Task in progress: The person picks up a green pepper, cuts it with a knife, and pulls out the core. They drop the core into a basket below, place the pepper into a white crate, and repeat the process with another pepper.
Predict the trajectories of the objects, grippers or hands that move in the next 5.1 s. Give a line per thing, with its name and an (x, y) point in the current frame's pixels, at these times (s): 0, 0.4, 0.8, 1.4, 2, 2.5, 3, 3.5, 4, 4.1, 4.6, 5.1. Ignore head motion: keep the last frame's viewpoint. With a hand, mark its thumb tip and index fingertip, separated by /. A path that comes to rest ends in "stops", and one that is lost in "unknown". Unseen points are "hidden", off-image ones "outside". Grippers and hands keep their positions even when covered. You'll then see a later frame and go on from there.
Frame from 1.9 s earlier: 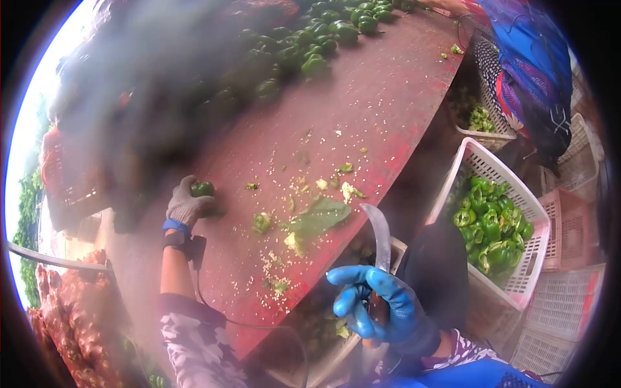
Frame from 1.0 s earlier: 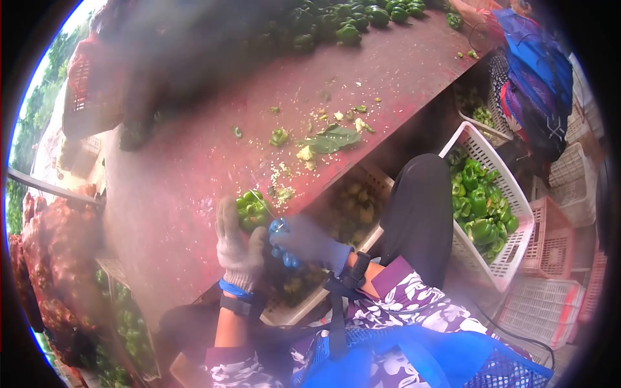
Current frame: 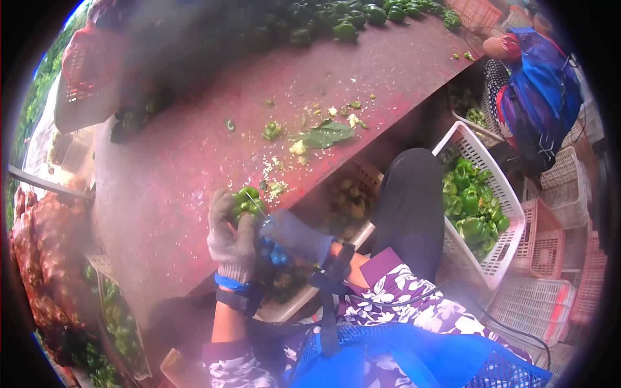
curved knife with wooden handle: (264, 214) (259, 224) hidden hidden (259, 207) (248, 219) (263, 216) (273, 211) (276, 215) (279, 215) (296, 208) (286, 213)
green bell pepper: (246, 205) (249, 203) (240, 206) (234, 204) (209, 226) (210, 229) (241, 229) (253, 237) (262, 232) (265, 233) (277, 239) (273, 234)
left hand: (247, 219)/(232, 198) (245, 215)/(236, 198) (233, 211)/(222, 197) (249, 214)/(220, 186) (215, 231)/(191, 215) (211, 233)/(192, 220) (242, 236)/(215, 215) (254, 240)/(232, 221) (266, 239)/(238, 209) (268, 239)/(241, 209) (278, 245)/(257, 219) (278, 241)/(251, 208)
right hand: (261, 232)/(259, 242) (256, 230)/(255, 237) (247, 236)/(247, 243) (244, 233)/(241, 240) (245, 218)/(244, 228) (235, 230)/(238, 220) (244, 235)/(244, 217) (259, 235)/(255, 227) (268, 246)/(268, 224) (269, 240)/(266, 223) (284, 235)/(274, 224) (279, 243)/(275, 218)

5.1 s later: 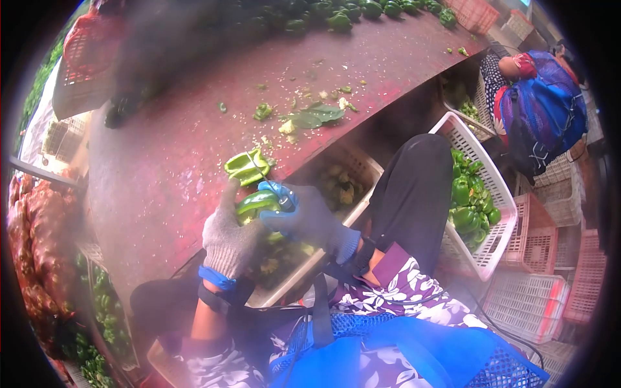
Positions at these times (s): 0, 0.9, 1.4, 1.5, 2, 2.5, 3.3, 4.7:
curved knife with wooden handle: (272, 186) (288, 187) (296, 183) (296, 185) (298, 194) (293, 187) (290, 186) (307, 177)
green bell pepper: (258, 208) (261, 204) (271, 215) (271, 215) (270, 202) (269, 200) (265, 197) (279, 209)
left hand: (263, 216)/(238, 182) (267, 213)/(250, 199) (277, 230)/(270, 215) (276, 235)/(270, 218) (266, 223)/(252, 212) (271, 213)/(257, 217) (268, 201)/(253, 195) (264, 216)/(267, 217)
right hand: (263, 216)/(260, 192) (270, 210)/(266, 190) (285, 219)/(270, 198) (286, 221)/(269, 200) (279, 214)/(271, 187) (276, 211)/(284, 184) (273, 208)/(284, 185) (292, 202)/(285, 197)

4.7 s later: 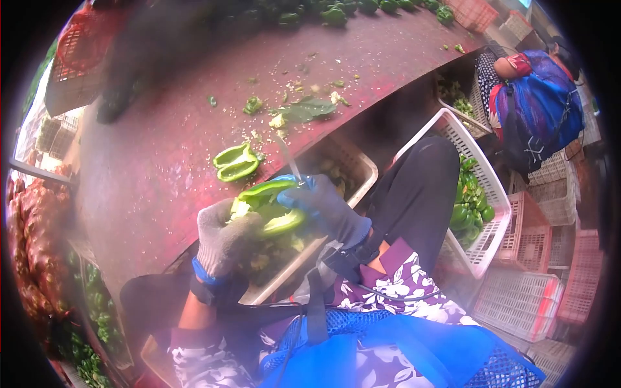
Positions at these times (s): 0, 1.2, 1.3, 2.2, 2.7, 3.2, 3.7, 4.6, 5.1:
curved knife with wooden handle: (295, 172) (389, 131) (384, 129) (352, 159) (352, 131) (349, 128) (338, 148) (265, 112) (246, 124)
green bell pepper: (269, 205) (454, 182) (454, 182) (454, 182) hidden hidden hidden hidden hidden
green pepper half: (236, 162) (236, 162) (236, 162) (321, 70) (442, 96) hidden hidden hidden hidden
green bell pepper: hidden hidden hidden hidden hidden (248, 22) (238, 87) (229, 126) (229, 127)
left hand: (251, 211)/(254, 212) (233, 95)/(226, 93) (238, 102)/(232, 95) (340, 64)/(325, 58) (273, 14)/(264, 2) (251, 26)/(238, 16) (231, 97)/(239, 70) (235, 146)/(205, 119) (234, 148)/(205, 118)
right hand: (280, 197)/(273, 192) (398, 124)/(375, 98) (390, 121)/(363, 100) (351, 144)/(325, 141) (335, 129)/(315, 133) (335, 128)/(314, 131) (329, 137)/(300, 143) (251, 121)/(260, 120) (245, 147)/(247, 158)

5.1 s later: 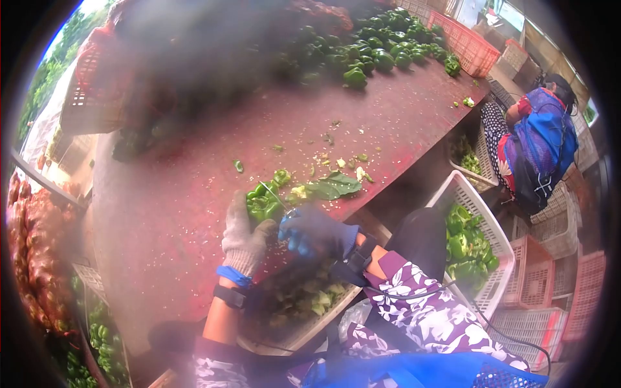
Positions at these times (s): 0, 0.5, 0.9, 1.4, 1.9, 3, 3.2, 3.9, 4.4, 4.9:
green bell pepper: (263, 203) (265, 200) (266, 201) (270, 198) (272, 200) (261, 210) (254, 217) (254, 221) (248, 233) (250, 266)
left hand: (268, 224)/(239, 191) (267, 223)/(241, 188) (269, 221)/(243, 188) (263, 200)/(257, 195) (261, 204)/(255, 199) (269, 211)/(242, 193) (256, 223)/(234, 204) (249, 234)/(234, 216) (247, 242)/(229, 235) (250, 282)/(227, 261)
right hand: (283, 229)/(283, 238) (283, 227)/(282, 238) (283, 227)/(284, 239) (282, 222)/(289, 223) (281, 223)/(288, 232) (271, 227)/(274, 236) (276, 218)/(279, 234) (273, 219)/(278, 231) (270, 220)/(277, 228) (274, 222)/(278, 223)

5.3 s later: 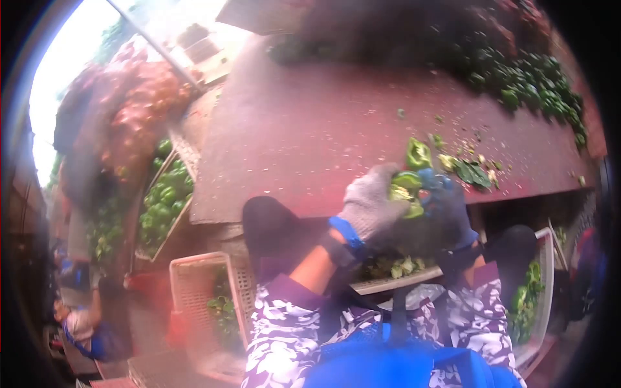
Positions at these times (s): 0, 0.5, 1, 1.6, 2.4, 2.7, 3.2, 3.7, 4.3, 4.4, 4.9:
curved knife with wooden handle: (434, 170) (442, 180) (448, 190) (457, 196) (480, 200) (548, 226) (493, 215) (498, 215) (509, 206) (508, 208) (480, 179)
green bell pepper: (407, 193) (411, 196) (415, 208) (414, 213) (439, 194) (565, 244) (539, 306) hidden hidden hidden hidden
green pepper half: (418, 154) (418, 154) (418, 154) (418, 154) (418, 154) (418, 154) (438, 142) (557, 260) hidden hidden hidden
green bell pepper: hidden hidden hidden hidden hidden hidden hidden hidden (480, 88) (479, 96) (459, 176)
left hand: (405, 200)/(393, 170) (420, 211)/(406, 174) (431, 212)/(418, 182) (423, 214)/(414, 181) (406, 179)/(399, 172) (409, 199)/(403, 192) (433, 156)/(432, 146) (515, 139)/(516, 128) (484, 92)/(479, 79) (483, 102)/(478, 89) (460, 196)/(464, 159)
right hand: (428, 182)/(420, 175) (430, 198)/(420, 187) (430, 212)/(426, 201) (438, 214)/(431, 204) (458, 201)/(461, 192) (553, 227)/(548, 192) (495, 205)/(482, 194) (499, 207)/(481, 197) (506, 198)/(492, 190) (504, 200)/(491, 190) (474, 188)/(466, 179)

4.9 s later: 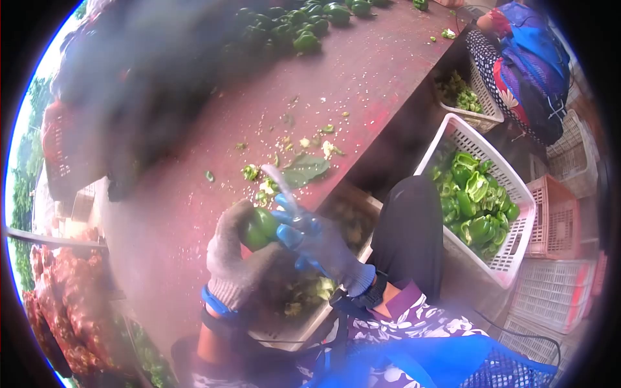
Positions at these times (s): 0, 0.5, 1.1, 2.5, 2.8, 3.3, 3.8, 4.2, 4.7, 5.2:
curved knife with wooden handle: (289, 199) (270, 234) (279, 240) (301, 227) (289, 236) (287, 248) (395, 199) (301, 229) (289, 244) (366, 198)
green bell pepper: (259, 228) (258, 263) (257, 267) (271, 252) (265, 269) (260, 294) (254, 250) (277, 247) (281, 255) (330, 226)
left hand: (276, 245)/(249, 206) (273, 275)/(243, 249) (273, 277)/(242, 252) (271, 262)/(255, 233) (269, 282)/(259, 256) (250, 288)/(255, 268) (275, 249)/(248, 230) (301, 267)/(282, 241) (286, 261)/(271, 250) (262, 273)/(262, 247)
right hand: (279, 228)/(280, 207) (263, 256)/(254, 253) (266, 263)/(250, 255) (278, 261)/(269, 245) (277, 271)/(268, 262) (282, 284)/(277, 279) (395, 210)/(363, 182) (289, 262)/(291, 261) (289, 265)/(303, 256) (343, 221)/(336, 217)

